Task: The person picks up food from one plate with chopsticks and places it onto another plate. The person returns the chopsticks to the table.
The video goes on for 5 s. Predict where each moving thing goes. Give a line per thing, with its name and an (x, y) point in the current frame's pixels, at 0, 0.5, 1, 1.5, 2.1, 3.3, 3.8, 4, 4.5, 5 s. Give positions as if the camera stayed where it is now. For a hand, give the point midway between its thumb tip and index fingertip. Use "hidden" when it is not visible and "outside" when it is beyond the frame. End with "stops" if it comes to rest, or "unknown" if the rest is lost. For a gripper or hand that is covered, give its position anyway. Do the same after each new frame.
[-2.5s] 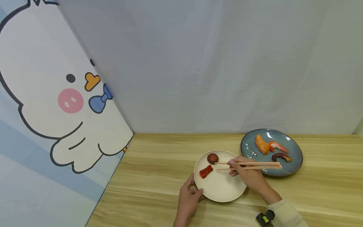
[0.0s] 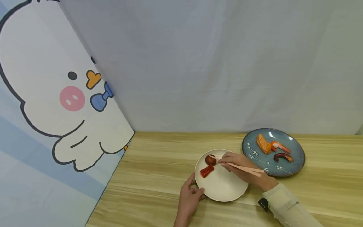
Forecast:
pair of wooden chopsticks: (238, 167) (236, 167) (236, 167) (237, 167) (233, 170) (231, 167) (229, 169) (228, 168) (229, 165) (233, 161)
brown mushroom: (210, 160) (210, 161) (210, 162) (208, 164) (207, 164) (206, 164) (206, 165) stops
right hand: (215, 161) (214, 162) (214, 162) (214, 164) (212, 166) (210, 164) (208, 166) (207, 165) (209, 164) (211, 158)

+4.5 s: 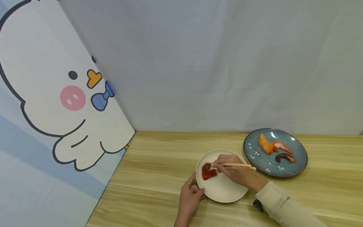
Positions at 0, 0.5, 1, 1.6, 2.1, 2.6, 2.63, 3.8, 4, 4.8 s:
pair of wooden chopsticks: (230, 165) (235, 161) (239, 160) (249, 159) (257, 159) (263, 159) (264, 159) (280, 162) (283, 162) (293, 163)
brown mushroom: (206, 167) (206, 167) (206, 167) (211, 163) (216, 160) (221, 159) (221, 159) (233, 157) (234, 157) (243, 155)
right hand: (210, 164) (212, 158) (216, 157) (224, 153) (230, 152) (235, 150) (235, 150) (249, 150) (251, 150) (260, 150)

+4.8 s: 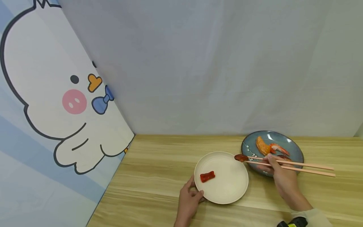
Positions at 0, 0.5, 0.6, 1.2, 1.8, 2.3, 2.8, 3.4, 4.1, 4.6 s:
pair of wooden chopsticks: (290, 165) (296, 162) (297, 163) (306, 165) (314, 167) (316, 169) (320, 170) (322, 171) (332, 175) (337, 176)
brown mushroom: (241, 158) (246, 155) (248, 154) (255, 154) (260, 155) (263, 156) (266, 156) (268, 156) (280, 158) (285, 158)
right hand: (258, 153) (263, 151) (265, 151) (272, 152) (278, 153) (281, 153) (283, 153) (285, 154) (297, 156) (303, 156)

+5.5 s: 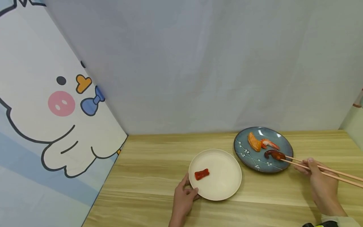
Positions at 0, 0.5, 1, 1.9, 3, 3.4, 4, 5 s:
pair of wooden chopsticks: (329, 173) (328, 171) (326, 171) (324, 172) (319, 175) (318, 176) (313, 175) (318, 177)
brown mushroom: (278, 156) (277, 155) (276, 156) (276, 158) (275, 159) (274, 159) stops
right hand: (296, 153) (294, 153) (292, 153) (286, 156) (283, 159) (282, 161) stops

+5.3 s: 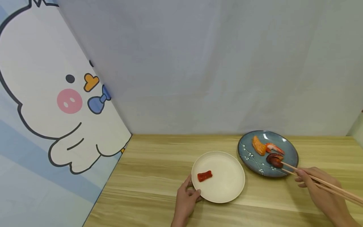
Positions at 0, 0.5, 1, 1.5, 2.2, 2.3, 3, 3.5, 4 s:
pair of wooden chopsticks: (326, 185) (319, 185) (304, 188) (284, 188) (264, 187) (262, 187) (254, 188) (250, 187) (244, 187)
right hand: (287, 166) (281, 167) (265, 170) (248, 171) (232, 173) (231, 173) (224, 175) (222, 175) (217, 174)

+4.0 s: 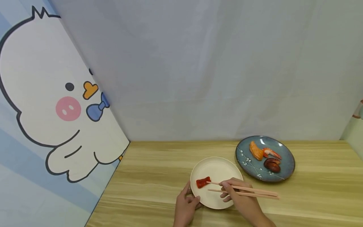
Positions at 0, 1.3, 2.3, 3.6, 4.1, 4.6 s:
pair of wooden chopsticks: (243, 191) (231, 189) (225, 185) (221, 182) (221, 180) (223, 182)
right hand: (216, 179) (206, 179) (203, 176) stops

